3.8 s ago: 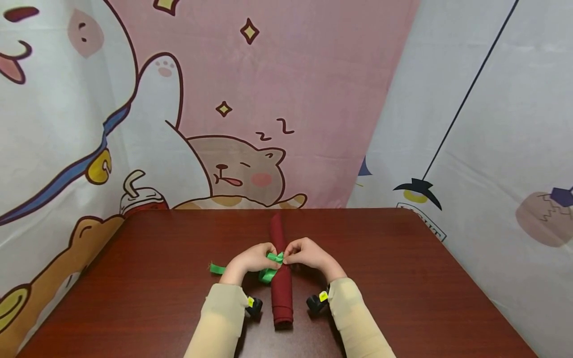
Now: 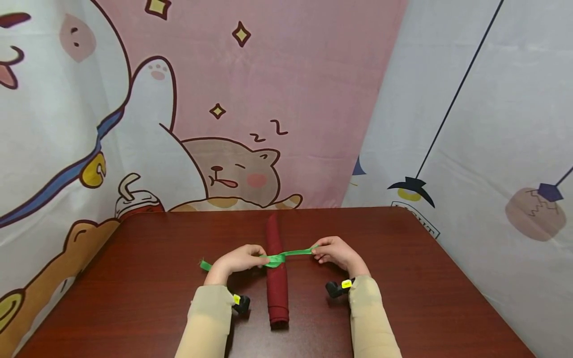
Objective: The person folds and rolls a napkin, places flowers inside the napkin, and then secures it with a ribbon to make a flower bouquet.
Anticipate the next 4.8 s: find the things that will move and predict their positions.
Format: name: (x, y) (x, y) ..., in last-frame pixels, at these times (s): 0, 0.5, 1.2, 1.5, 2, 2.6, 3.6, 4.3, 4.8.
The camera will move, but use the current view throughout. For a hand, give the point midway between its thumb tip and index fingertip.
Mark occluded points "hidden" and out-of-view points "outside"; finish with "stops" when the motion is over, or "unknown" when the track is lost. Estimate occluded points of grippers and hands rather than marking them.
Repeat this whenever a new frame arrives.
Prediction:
left hand: (273, 262) (272, 264) (272, 262) (271, 259) (257, 259) (235, 265) (214, 262) (212, 264) (206, 266)
right hand: (318, 252) (325, 250) (333, 249) (336, 248) (334, 250) (334, 251) (336, 252) stops

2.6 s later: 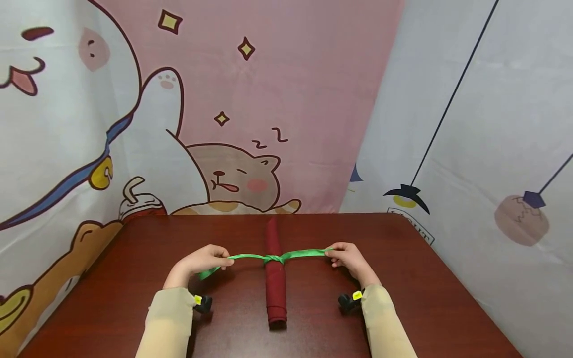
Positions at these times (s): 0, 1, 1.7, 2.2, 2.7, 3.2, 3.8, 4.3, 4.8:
left hand: (235, 266) (216, 263) (214, 264) (207, 267) (205, 267) (207, 263) (204, 263) (200, 262) (198, 262)

